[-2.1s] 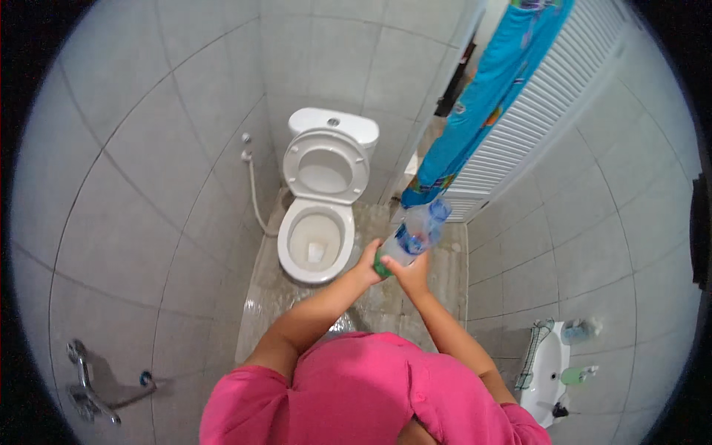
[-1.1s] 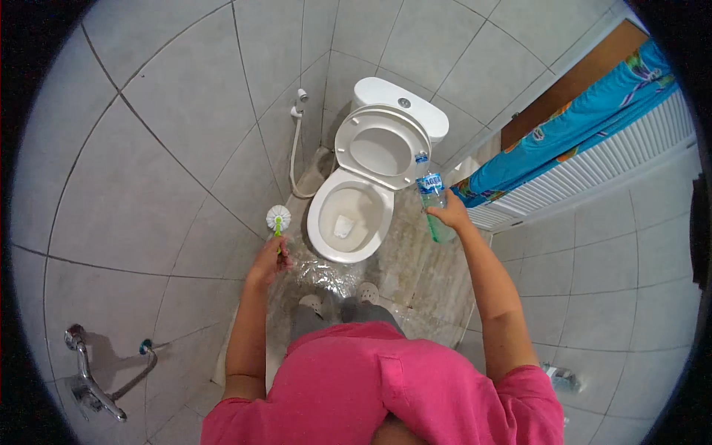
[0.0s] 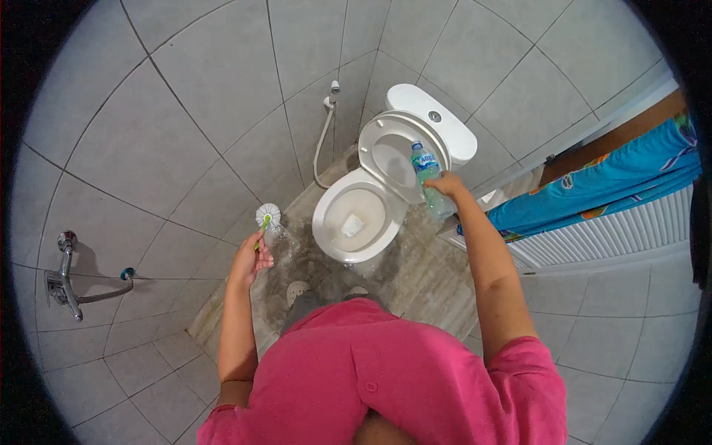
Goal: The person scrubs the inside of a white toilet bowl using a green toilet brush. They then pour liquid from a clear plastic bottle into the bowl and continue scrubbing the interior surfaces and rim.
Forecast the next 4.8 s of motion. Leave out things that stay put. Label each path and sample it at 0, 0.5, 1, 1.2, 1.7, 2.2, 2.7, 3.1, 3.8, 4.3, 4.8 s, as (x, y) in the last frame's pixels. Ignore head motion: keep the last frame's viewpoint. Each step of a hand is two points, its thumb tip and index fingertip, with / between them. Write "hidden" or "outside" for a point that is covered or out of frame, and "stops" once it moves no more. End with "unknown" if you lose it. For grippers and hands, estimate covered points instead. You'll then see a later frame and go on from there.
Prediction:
clear plastic bottle with blue label: (431, 179) (427, 187) (427, 218) (406, 225) (332, 259) (370, 335) (481, 438) outside outside outside outside
green toilet brush with white bristles: (265, 227) (266, 234) (277, 227) (299, 222) hidden hidden hidden (452, 353) (468, 382) (457, 353) (410, 277)
left hand: (259, 232)/(260, 245) (263, 239)/(264, 250) (280, 234)/(281, 244) (305, 233)/(309, 239) (357, 241)/(367, 250) (387, 279)/(396, 288) (436, 315)/(438, 320) (462, 361)/(461, 361) (472, 381)/(462, 382) (444, 360)/(442, 363) (395, 311)/(398, 308)
right hand: (425, 186)/(441, 178) (425, 190)/(433, 190) (425, 228)/(437, 215) (404, 233)/(418, 215) (362, 274)/(387, 255) (405, 317)/(448, 313) (493, 396)/(507, 383) (511, 425)/(504, 429) outside outside (401, 293)/(386, 296)

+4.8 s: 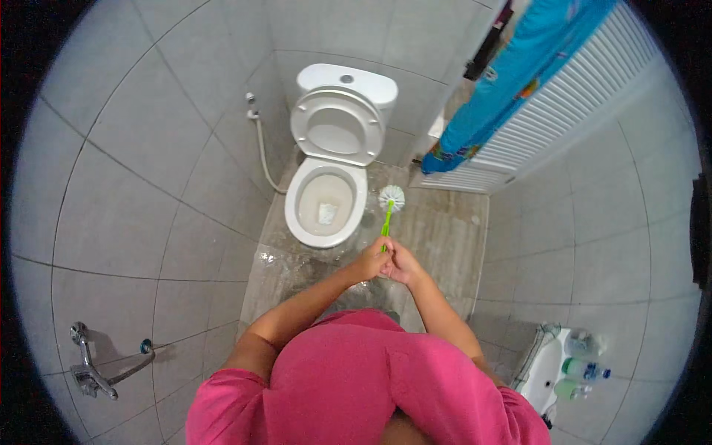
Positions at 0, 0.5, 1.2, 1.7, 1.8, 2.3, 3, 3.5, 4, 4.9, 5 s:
green toilet brush with white bristles: (387, 220) (336, 187) (355, 180) (363, 185) (376, 187) (379, 185) (373, 190) (366, 208) (370, 191) (380, 190) (385, 180)
left hand: (389, 256)/(390, 252) (307, 236)/(299, 230) (334, 248)/(333, 247) (329, 245)/(327, 245) (329, 246)/(327, 245) (331, 254)/(329, 254) (323, 268)/(320, 267) (315, 278)/(313, 275) (319, 274)/(317, 274) (334, 249)/(331, 248) (333, 248)/(331, 247)
right hand: (387, 239)/(375, 248) (353, 209)/(357, 210) (378, 195)/(383, 196) (387, 195)/(389, 195) (398, 202)/(398, 200) (399, 198)/(400, 197) (391, 208)/(399, 221) (381, 229)/(382, 241) (384, 209)/(388, 209) (397, 203)/(401, 205) (394, 194)/(399, 196)

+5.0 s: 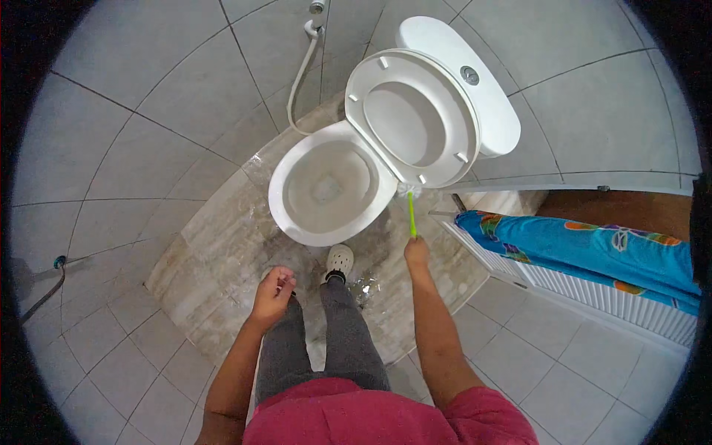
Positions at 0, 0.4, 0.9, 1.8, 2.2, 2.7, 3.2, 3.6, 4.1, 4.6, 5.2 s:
green toilet brush with white bristles: (412, 211) (384, 241) (330, 243) (331, 248) (341, 268) (360, 260) (300, 268) (335, 262) (293, 192) (329, 154) (366, 156)
left hand: (292, 282)/(290, 276) (272, 287)/(271, 281) (250, 300)/(249, 295) (228, 311)/(226, 305) (235, 304)/(233, 298) (244, 301)/(242, 293) (235, 297)/(233, 290) (215, 298)/(213, 292) (222, 287)/(220, 282) (241, 253)/(237, 248) (256, 231)/(252, 225)
right hand: (410, 236)/(413, 240) (395, 275)/(401, 275) (359, 265)/(365, 263) (358, 275)/(365, 271) (359, 298)/(365, 298) (369, 293)/(374, 293) (317, 300)/(324, 297) (344, 295)/(351, 294) (315, 222)/(322, 219) (335, 190)/(344, 192) (384, 189)/(392, 194)

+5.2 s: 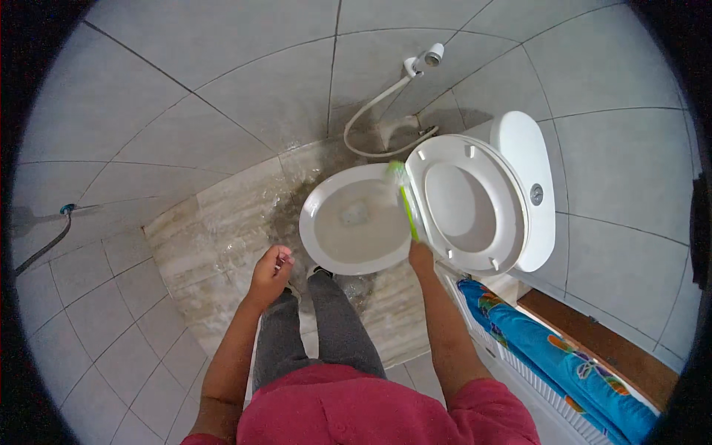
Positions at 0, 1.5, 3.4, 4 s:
green toilet brush with white bristles: (406, 204) (377, 190) (364, 181) (399, 186)
left hand: (290, 262)/(288, 254) (283, 262)/(280, 255) (276, 266)/(273, 260) (300, 255)/(298, 249)
right hand: (411, 241)/(415, 247) (383, 225)/(385, 233) (380, 209)/(386, 220) (404, 226)/(408, 238)

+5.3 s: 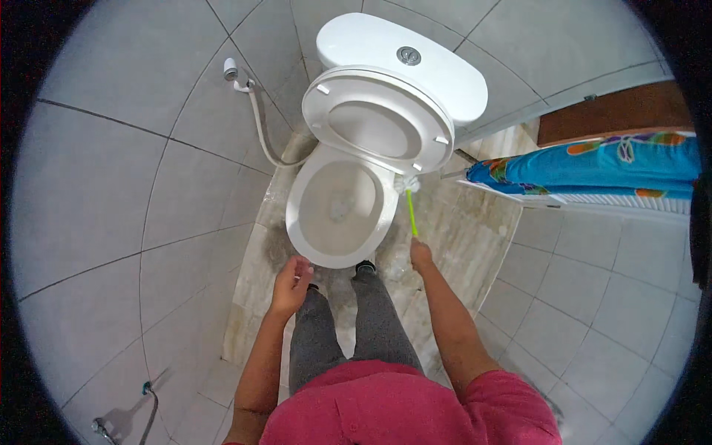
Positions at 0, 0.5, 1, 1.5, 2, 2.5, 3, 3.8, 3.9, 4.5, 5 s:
green toilet brush with white bristles: (412, 208) (402, 212) (403, 233) (397, 226) (406, 200) (410, 193) (408, 195) (413, 204) (397, 220) (400, 227) (393, 208)
left hand: (310, 271)/(307, 265) (258, 278)/(257, 271) (270, 275)/(268, 270) (315, 271)/(313, 267) (367, 260)/(364, 255) (372, 257)/(368, 253) (374, 261)/(370, 257) (374, 260)/(370, 256) (369, 263)/(365, 259) (345, 270)/(340, 265) (337, 272)/(333, 266)
right hand: (414, 237)/(410, 254) (396, 245)/(397, 257) (396, 259)/(397, 269) (394, 257)/(393, 265) (401, 228)/(401, 237) (410, 219)/(405, 232) (413, 223)/(410, 230) (414, 238)/(413, 240) (407, 253)/(407, 255) (415, 260)/(416, 266) (398, 246)/(397, 256)

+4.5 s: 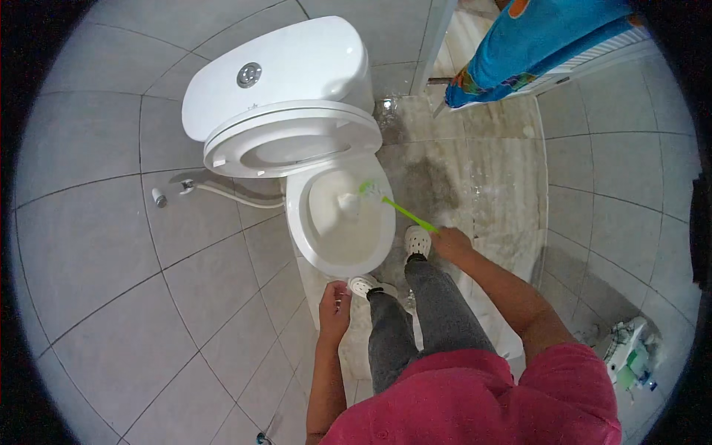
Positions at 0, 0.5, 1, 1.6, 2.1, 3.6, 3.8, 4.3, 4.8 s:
green toilet brush with white bristles: (399, 208) (385, 191) (395, 187) (397, 199) (406, 206) (395, 185) (399, 203) (396, 195) (399, 187)
left hand: (349, 291)/(345, 287) (342, 297)/(339, 292) (341, 298)/(338, 294) (348, 301)/(346, 297) (352, 304)/(350, 298) (354, 305)/(350, 301) (355, 302)/(352, 297) (355, 300)/(352, 295) (363, 299)/(359, 296)
right hand: (431, 235)/(438, 237) (409, 227)/(417, 234) (413, 217)/(417, 235) (417, 231)/(424, 242) (421, 233)/(424, 243) (419, 216)/(426, 220) (422, 232)/(431, 236) (424, 226)/(434, 229) (423, 217)/(432, 226)

